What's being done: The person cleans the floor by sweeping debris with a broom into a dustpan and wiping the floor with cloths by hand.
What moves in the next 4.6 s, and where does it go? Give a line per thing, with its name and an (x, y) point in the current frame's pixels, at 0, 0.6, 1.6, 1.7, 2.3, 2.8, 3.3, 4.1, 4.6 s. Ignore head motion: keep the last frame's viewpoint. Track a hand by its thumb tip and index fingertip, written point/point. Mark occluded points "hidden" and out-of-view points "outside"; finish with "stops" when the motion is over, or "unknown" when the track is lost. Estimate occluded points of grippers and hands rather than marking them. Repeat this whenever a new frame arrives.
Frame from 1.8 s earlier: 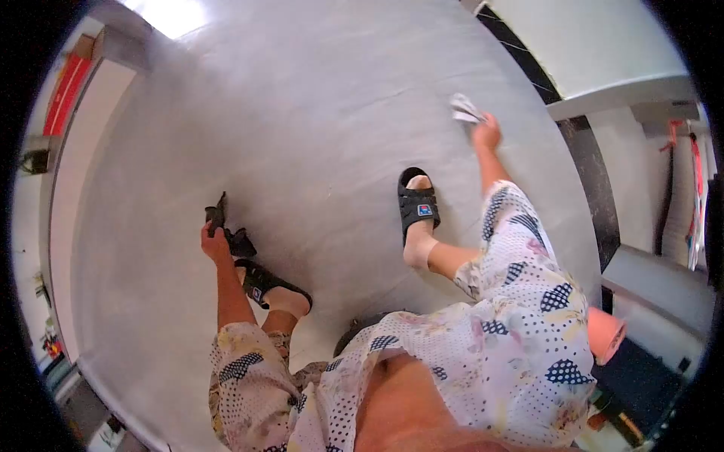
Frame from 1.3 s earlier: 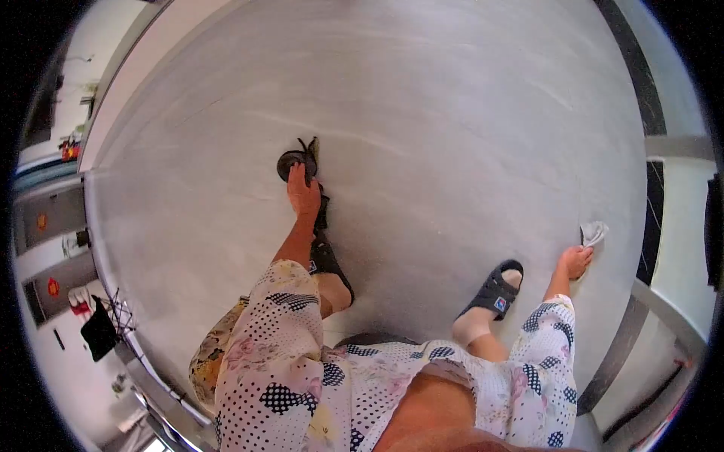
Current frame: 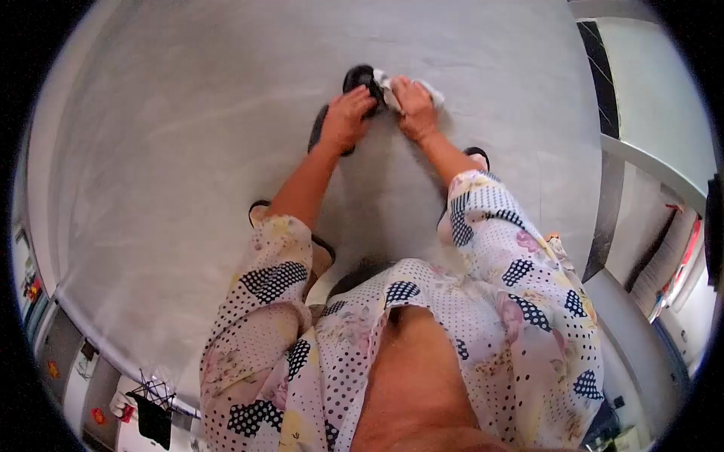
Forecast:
black cloth: (355, 90) (352, 154) (250, 143) (232, 160) (229, 183) (267, 161) (213, 167) (379, 86) (168, 69)
white cloth: (405, 93) (372, 110) (489, 53) (525, 68) (509, 227) (501, 159) (476, 65) (495, 110) (485, 114)
left hand: (364, 120)/(373, 102) (357, 135)/(359, 120) (234, 131)/(224, 129) (218, 151)/(209, 150) (220, 172)/(211, 164) (260, 155)/(251, 148) (197, 164)/(188, 164) (363, 87)/(366, 66) (189, 60)/(169, 54)
right hand: (402, 104)/(393, 82) (395, 112)/(386, 103) (493, 45)/(498, 45) (523, 62)/(528, 58) (523, 222)/(525, 228) (490, 174)/(501, 164) (487, 80)/(486, 67) (502, 147)/(497, 120) (498, 152)/(494, 123)

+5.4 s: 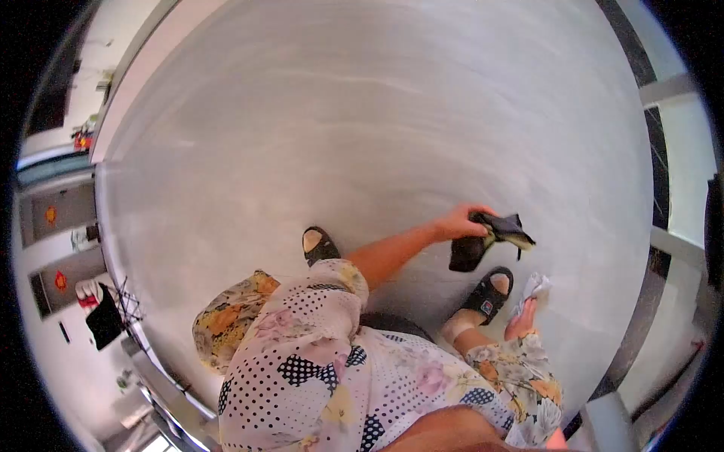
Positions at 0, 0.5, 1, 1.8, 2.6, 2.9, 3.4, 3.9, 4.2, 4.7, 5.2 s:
black cloth: (486, 234) (287, 140) (301, 110) (275, 109) (414, 150) (322, 115) (481, 207) (461, 167) (395, 125) (370, 142) (342, 138)
white cloth: (534, 290) (538, 291) (540, 300) (532, 305) (534, 290) (534, 298) (528, 305) (547, 256) (545, 253) (541, 249) (537, 245)
left hand: (482, 231)/(494, 216) (286, 137)/(276, 131) (323, 121)/(309, 108) (282, 112)/(271, 101) (403, 149)/(409, 134) (325, 119)/(322, 105) (470, 220)/(478, 210) (460, 169)/(465, 154) (395, 123)/(395, 106) (363, 134)/(359, 121) (333, 129)/(330, 122)
right hand: (519, 317)/(530, 298) (469, 318)/(482, 303) (524, 319)/(537, 303) (444, 345)/(448, 344) (468, 320)/(470, 322) (451, 331)/(453, 332) (506, 320)/(517, 310) (526, 288)/(538, 274) (534, 285)/(546, 272) (575, 266)/(582, 256) (546, 255)/(548, 239)

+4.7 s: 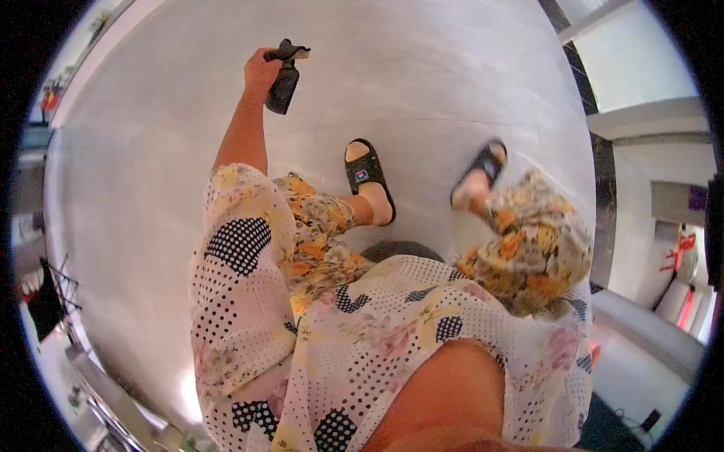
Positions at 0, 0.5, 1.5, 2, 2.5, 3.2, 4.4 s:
black cloth: (285, 72) (258, 91) outside hidden outside (539, 3) (525, 30)
white cloth: (504, 182) (498, 176) outside hidden outside (514, 35) (519, 115)
left hand: (277, 63)/(273, 52) (249, 80)/(246, 76) outside unknown
right hand: (546, 199)/(550, 188) (512, 184)/(509, 167) outside unknown

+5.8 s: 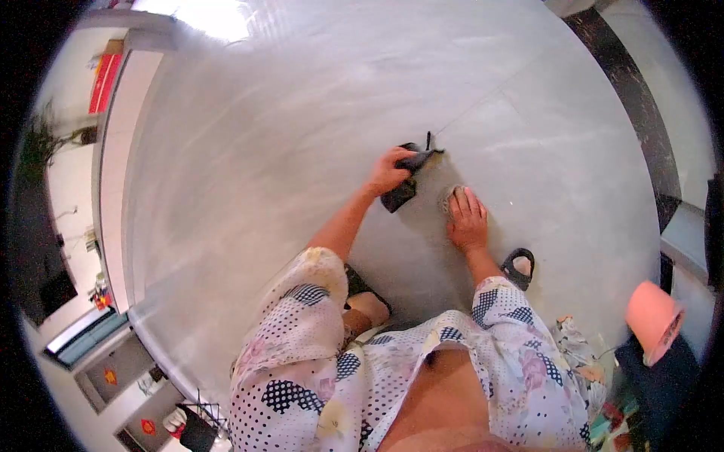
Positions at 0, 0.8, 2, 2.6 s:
black cloth: (409, 169) (406, 151) (474, 215) (487, 195)
white cloth: (454, 200) (452, 208) (556, 321) (557, 292)
left hand: (404, 172)/(414, 155) (397, 167)/(404, 149) (469, 208)/(472, 193) (480, 208)/(482, 186)
right hand: (454, 217)/(452, 195) (450, 230)/(452, 208) (550, 329)/(553, 330) (537, 290)/(548, 295)

